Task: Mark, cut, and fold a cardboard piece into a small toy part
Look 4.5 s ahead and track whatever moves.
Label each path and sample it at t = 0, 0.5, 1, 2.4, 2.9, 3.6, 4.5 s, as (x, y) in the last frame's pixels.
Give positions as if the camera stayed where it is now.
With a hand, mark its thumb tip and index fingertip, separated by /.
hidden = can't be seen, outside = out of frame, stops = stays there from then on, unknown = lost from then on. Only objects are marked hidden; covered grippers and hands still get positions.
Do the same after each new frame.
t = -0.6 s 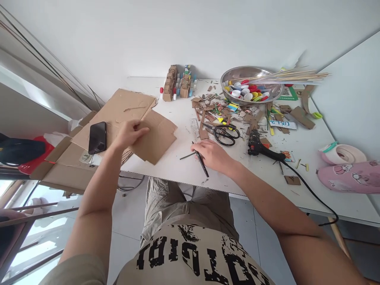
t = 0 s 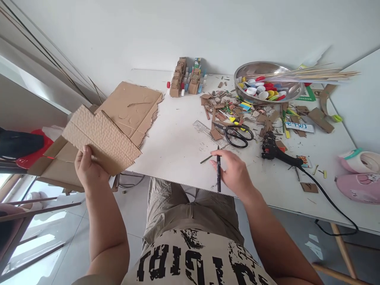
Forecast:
small notched cardboard piece: (102, 141) (157, 157) (186, 164) (171, 165) (184, 162) (195, 163) (192, 162)
black marker pen: (218, 169) (216, 172) (227, 166) (241, 180) (247, 172) (222, 171) (214, 165)
clear plastic ruler: (204, 130) (204, 130) (204, 130) (225, 146) (235, 137) (198, 152) (193, 150)
thin dark stick: (210, 158) (210, 158) (222, 154) (248, 151) stops
left hand: (86, 143)/(89, 146) (147, 141)/(141, 146) (178, 138)/(181, 129) (159, 183)/(166, 162) (172, 180)/(178, 160) (185, 168)/(188, 164) (187, 170)/(193, 153)
right hand: (210, 159)/(205, 156) (213, 161)/(203, 160) (225, 155)/(218, 153) (240, 164)/(233, 169) (250, 160)/(241, 162) (217, 161)/(213, 161) (214, 154)/(204, 157)

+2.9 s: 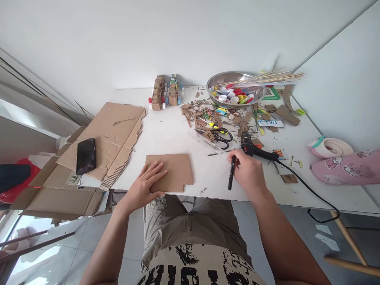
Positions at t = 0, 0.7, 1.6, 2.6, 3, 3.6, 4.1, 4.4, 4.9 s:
small notched cardboard piece: (170, 173) (184, 172) stops
black marker pen: (232, 173) (209, 175) (201, 171) (208, 172) (208, 171) (204, 145) stops
clear plastic ruler: (208, 143) (185, 160) (180, 159) stops
left hand: (163, 192)/(167, 170) (174, 178)/(177, 173) (177, 179)/(181, 162) stops
right hand: (233, 161)/(225, 164) (204, 166)/(200, 167) (200, 160)/(191, 164) (205, 161)/(198, 161) (205, 161)/(198, 162) (187, 141)/(191, 154) (189, 147)/(194, 151) stops

